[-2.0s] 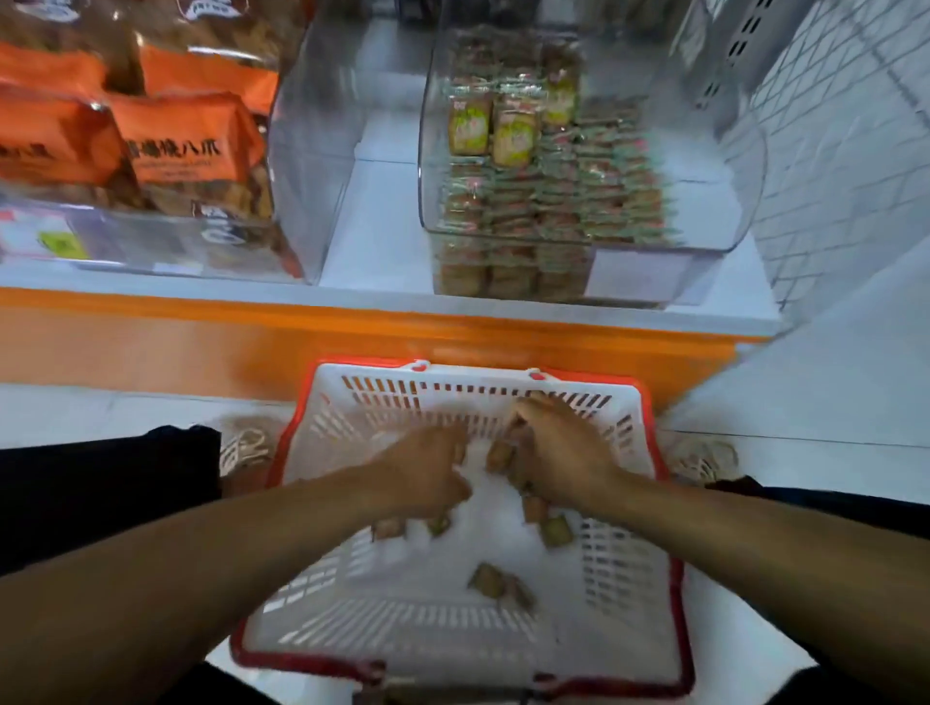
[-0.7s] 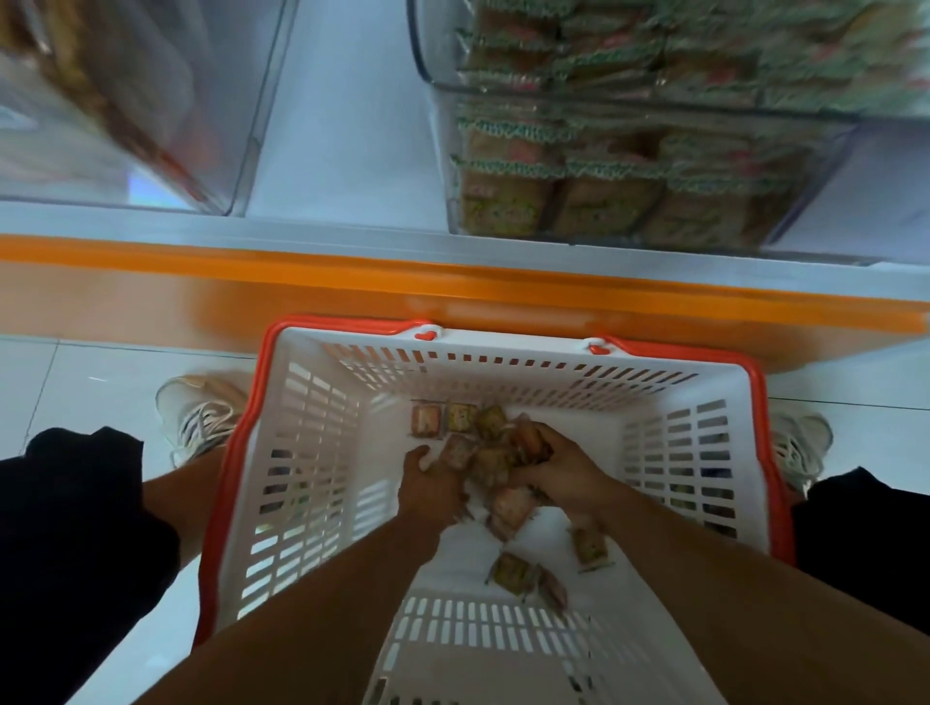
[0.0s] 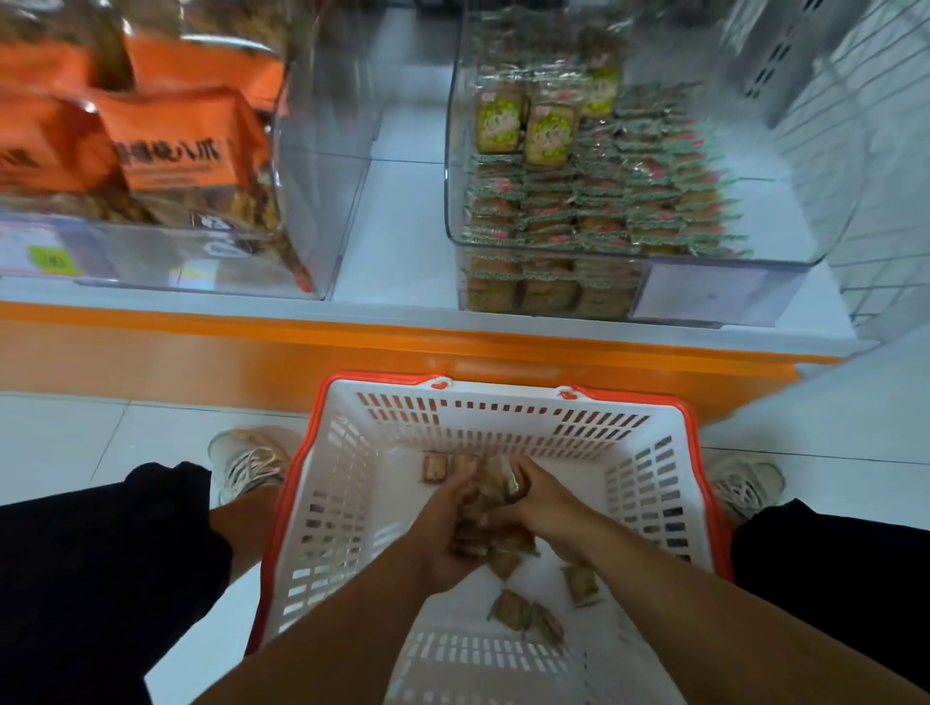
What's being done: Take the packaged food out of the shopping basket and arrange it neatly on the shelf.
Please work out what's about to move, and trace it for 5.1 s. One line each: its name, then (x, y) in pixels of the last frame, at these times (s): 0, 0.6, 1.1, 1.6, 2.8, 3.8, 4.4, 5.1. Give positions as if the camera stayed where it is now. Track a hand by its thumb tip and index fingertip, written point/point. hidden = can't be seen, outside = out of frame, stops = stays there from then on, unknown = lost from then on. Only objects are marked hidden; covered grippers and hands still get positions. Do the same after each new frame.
bunch of small wrapped snacks: (491, 501) (498, 496) (490, 488) (497, 442) (572, 145) (604, 125) (612, 179) (643, 157)
left hand: (486, 465)/(513, 486) (498, 469)/(504, 480) (479, 465)/(482, 468) (484, 422)/(501, 431) (584, 26)/(620, 101) (569, 112)/(561, 59) (632, 146)/(606, 158) (642, 148)/(646, 136)
right hand: (473, 522)/(483, 466) (500, 465)/(507, 450) (506, 476)/(502, 459) (531, 451)/(509, 419) (689, 152)/(645, 61) (665, 82)/(608, 100) (630, 155)/(595, 117) (724, 155)/(670, 53)

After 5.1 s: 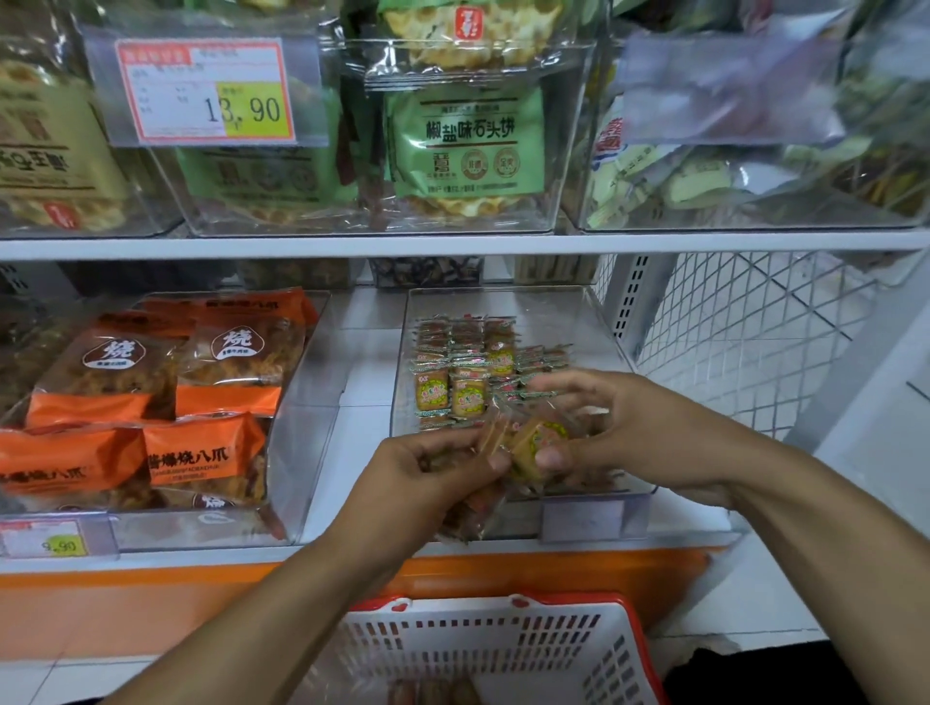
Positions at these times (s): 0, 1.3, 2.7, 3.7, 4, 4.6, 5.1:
bunch of small wrapped snacks: (509, 458) (507, 429) (459, 405) (459, 428) (458, 424) (472, 426) (461, 451)
left hand: (503, 460)/(511, 439) (494, 404)/(508, 402) (456, 361)/(461, 352) (447, 408)/(472, 412) (435, 412)/(463, 404) (419, 433)/(447, 382) (419, 480)/(446, 379)
right hand: (545, 470)/(517, 391) (528, 438)/(509, 372) (450, 368)/(458, 373) (478, 431)/(490, 361) (477, 421)/(505, 388) (504, 399)/(478, 390) (475, 422)/(429, 439)

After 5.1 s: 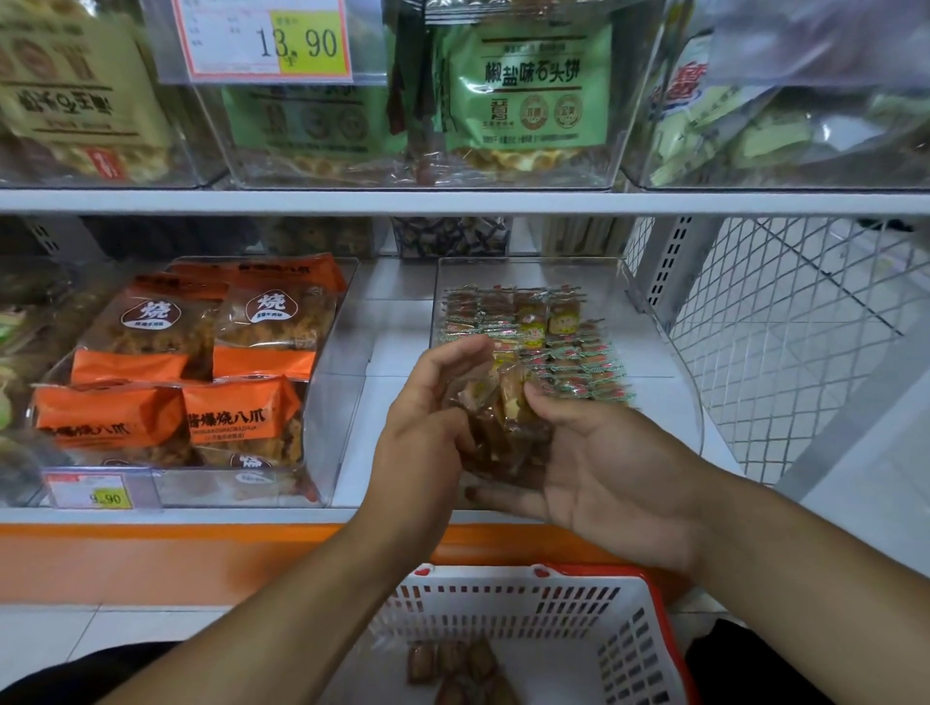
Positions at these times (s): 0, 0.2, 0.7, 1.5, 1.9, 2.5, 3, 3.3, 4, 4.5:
bunch of small wrapped snacks: (503, 419) (501, 412) (503, 441) (524, 438) (506, 436) (514, 434) (529, 411) (535, 431) (573, 338) (545, 335)
left hand: (461, 446)/(489, 346) (457, 435)/(470, 330) (450, 439)/(491, 329) (491, 337)/(500, 318) (483, 362)/(541, 409) (487, 369)/(558, 409) (466, 340)/(538, 368) (489, 360)/(528, 383) (527, 378)/(524, 360) (536, 419)/(525, 374)
right hand: (519, 390)/(468, 406) (521, 389)/(478, 392) (530, 465)/(484, 406) (515, 471)/(482, 388) (512, 472)/(467, 358) (503, 477)/(499, 343) (505, 460)/(517, 377) (518, 474)/(497, 397) (551, 388)/(562, 319) (530, 376)/(543, 301)

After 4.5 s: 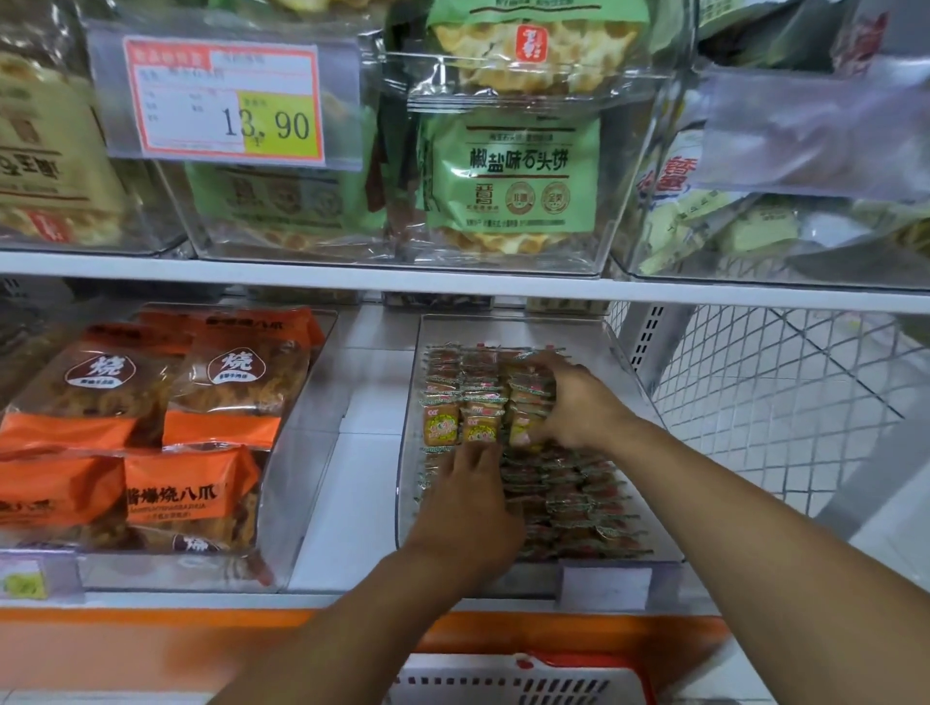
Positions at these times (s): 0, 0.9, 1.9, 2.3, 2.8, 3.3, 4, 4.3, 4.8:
handful of small wrapped snacks: hidden outside outside outside outside (384, 694) (430, 583) (442, 590) (458, 599)
left hand: (518, 495)/(507, 442) (513, 514)/(509, 522) outside outside outside (432, 545)/(461, 533) (448, 494)/(484, 480) (450, 497)/(489, 486) (460, 485)/(498, 493)
right hand: (512, 444)/(528, 362) (574, 407)/(543, 397) outside outside outside (494, 606)/(449, 526) (495, 556)/(481, 518) (495, 544)/(498, 490) (486, 530)/(464, 509)

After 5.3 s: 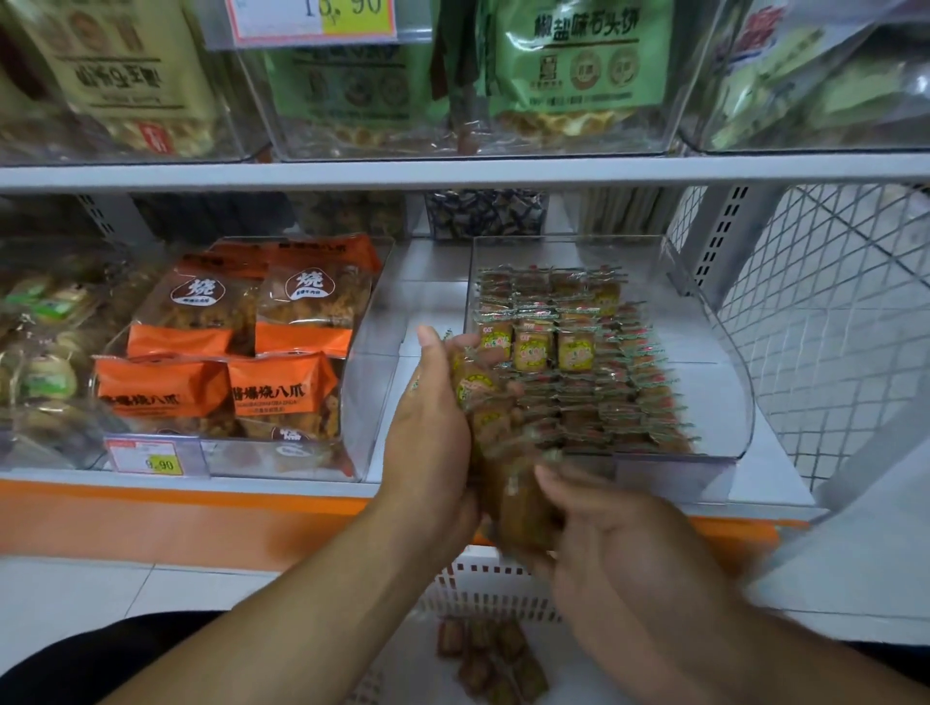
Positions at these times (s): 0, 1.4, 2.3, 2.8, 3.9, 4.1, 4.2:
handful of small wrapped snacks: (501, 451) (564, 460) (558, 499) (551, 479) (612, 336) (601, 322) (600, 319)
left hand: (429, 322)/(501, 338) (505, 343)/(535, 438) (562, 415)/(587, 433) (553, 409)/(580, 425) (597, 341)/(627, 352) (585, 325)/(611, 338) (564, 307)/(621, 329)
right hand: (531, 474)/(482, 452) (551, 548)/(517, 409) (531, 514)/(502, 399) (560, 492)/(578, 419) (611, 358)/(588, 308) (588, 355)/(574, 298) (588, 360)/(572, 302)

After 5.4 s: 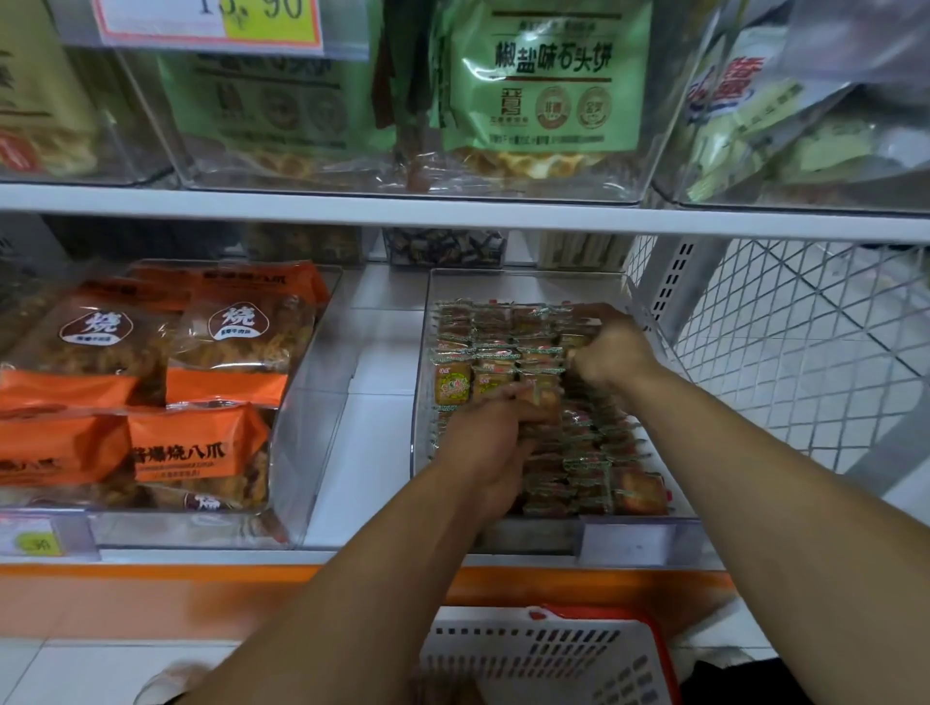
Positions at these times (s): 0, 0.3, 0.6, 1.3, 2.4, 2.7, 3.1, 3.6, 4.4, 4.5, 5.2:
cluster of six small wrapped snacks: (443, 690) (443, 690) (443, 690) (443, 690) (443, 690) (443, 690) (443, 690) (443, 690) outside outside outside
single small wrapped snack: (639, 491) (639, 491) (642, 492) (548, 383) (596, 378) (580, 382) stops
left hand: (551, 417)/(562, 383) (554, 401)/(545, 379) (531, 372)/(543, 381) (483, 382)/(526, 374) (547, 428)/(568, 382) (569, 452)/(571, 411) (560, 445)/(562, 425) outside (419, 684)/(413, 686) (425, 684)/(423, 704) (436, 663)/(460, 686)
right hand: (572, 350)/(575, 304) (580, 354)/(597, 280) (644, 477)/(631, 469) (553, 411)/(528, 349) (579, 406)/(598, 368) (592, 393)/(592, 327) (587, 392)/(595, 324) outside outside outside (431, 703)/(433, 629)

